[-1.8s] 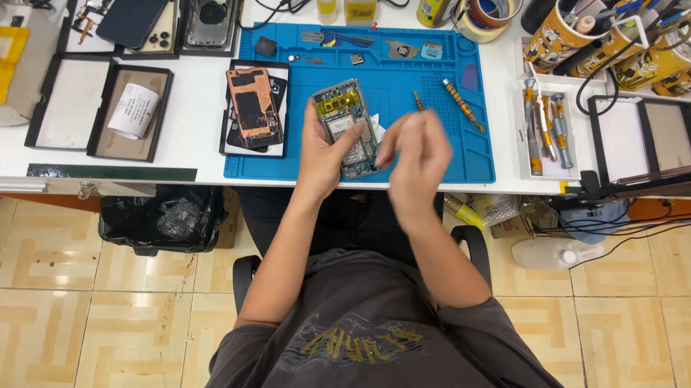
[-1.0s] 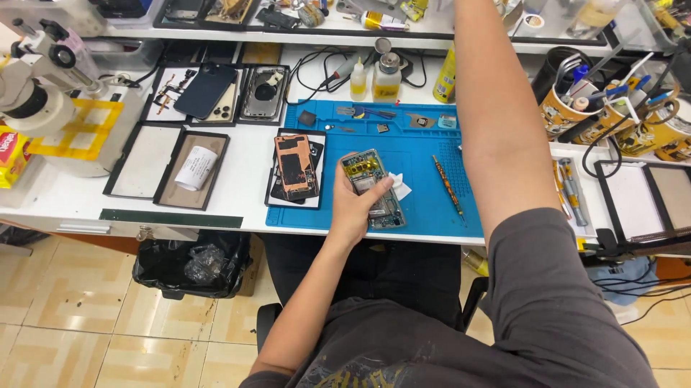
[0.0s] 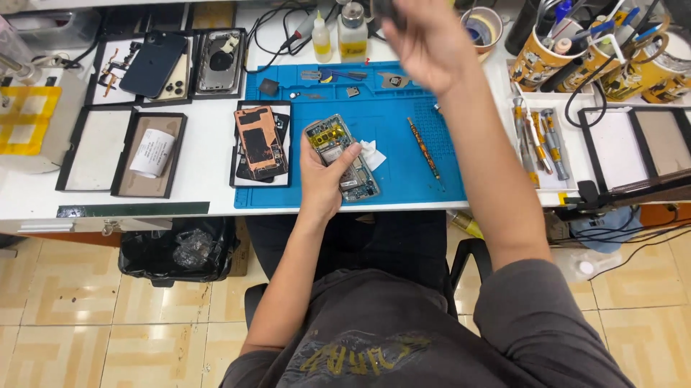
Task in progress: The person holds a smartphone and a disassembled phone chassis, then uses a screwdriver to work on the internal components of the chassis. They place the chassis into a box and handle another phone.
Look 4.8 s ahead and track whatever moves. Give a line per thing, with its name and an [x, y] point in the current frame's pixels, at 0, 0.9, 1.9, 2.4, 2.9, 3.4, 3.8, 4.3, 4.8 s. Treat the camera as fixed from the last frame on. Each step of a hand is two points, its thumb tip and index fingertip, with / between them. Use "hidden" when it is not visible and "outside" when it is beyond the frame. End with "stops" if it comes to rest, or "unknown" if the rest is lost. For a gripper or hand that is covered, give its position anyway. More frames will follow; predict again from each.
black smartphone with lit screen: hidden [387, 108] [394, 106] [402, 104] [402, 104] [403, 103] [405, 102] stops
left hand: [356, 146]/[330, 127] [351, 144]/[328, 124] [355, 144]/[327, 120] stops

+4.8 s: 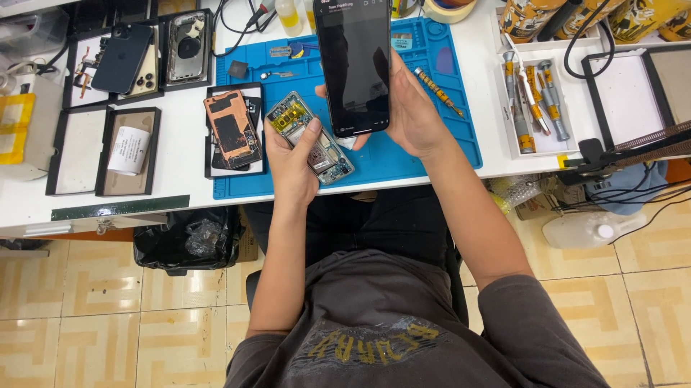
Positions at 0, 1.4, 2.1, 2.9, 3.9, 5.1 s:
left hand: [316, 120]/[282, 95] [316, 121]/[283, 96] [304, 119]/[277, 102] [307, 122]/[278, 104] [304, 119]/[273, 102] [301, 120]/[260, 107]

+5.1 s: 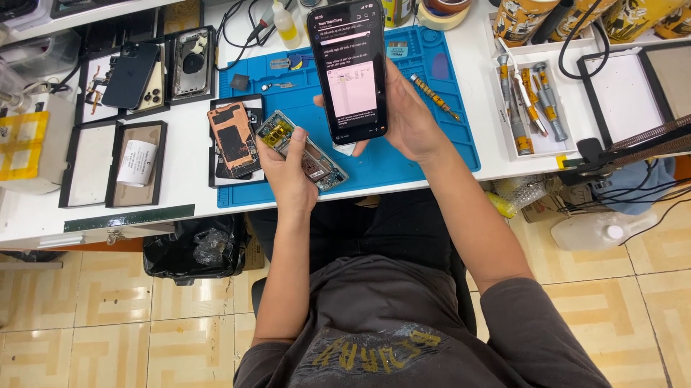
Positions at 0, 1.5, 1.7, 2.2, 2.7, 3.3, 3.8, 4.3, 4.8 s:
left hand: [298, 129]/[260, 118] [301, 129]/[263, 114] [300, 128]/[268, 114] [302, 130]/[261, 115] [305, 129]/[262, 114] [301, 130]/[256, 118] [306, 131]/[260, 119] [298, 130]/[251, 130] [297, 129]/[254, 124]

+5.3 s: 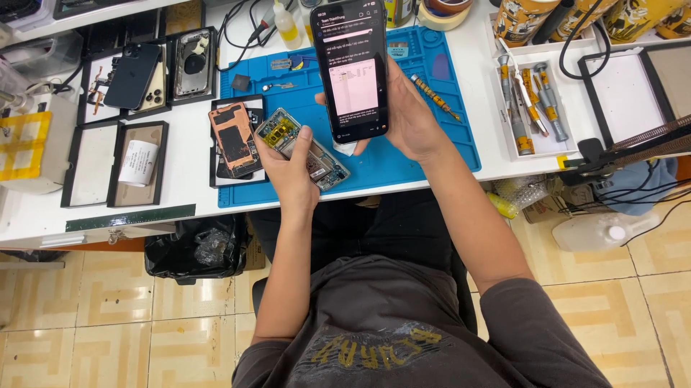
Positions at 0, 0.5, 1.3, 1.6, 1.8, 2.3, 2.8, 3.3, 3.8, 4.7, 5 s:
right hand: [390, 88]/[355, 45] [390, 89]/[355, 45] [390, 90]/[356, 45] [391, 88]/[357, 45] [393, 88]/[357, 45] [389, 90]/[357, 44] [389, 90]/[359, 43] [361, 92]/[353, 48] [359, 99]/[351, 48] [355, 108]/[351, 46] [352, 105]/[351, 46]

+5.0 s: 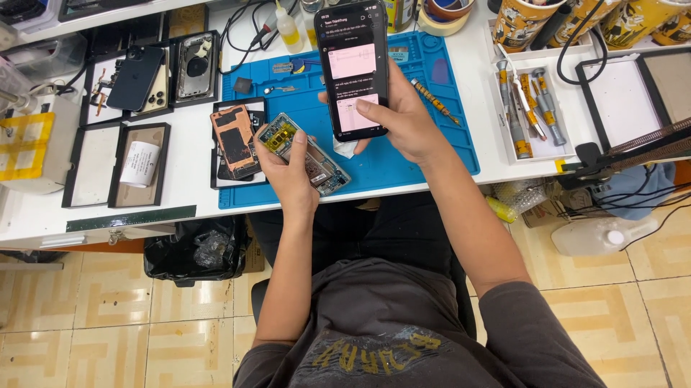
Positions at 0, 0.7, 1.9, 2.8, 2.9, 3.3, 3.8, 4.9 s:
right hand: [353, 107]/[353, 49] [353, 114]/[353, 50] [378, 95]/[356, 47] [373, 92]/[358, 46] [367, 94]/[357, 47] [360, 104]/[355, 49] [354, 107]/[354, 50] [363, 110]/[356, 50]

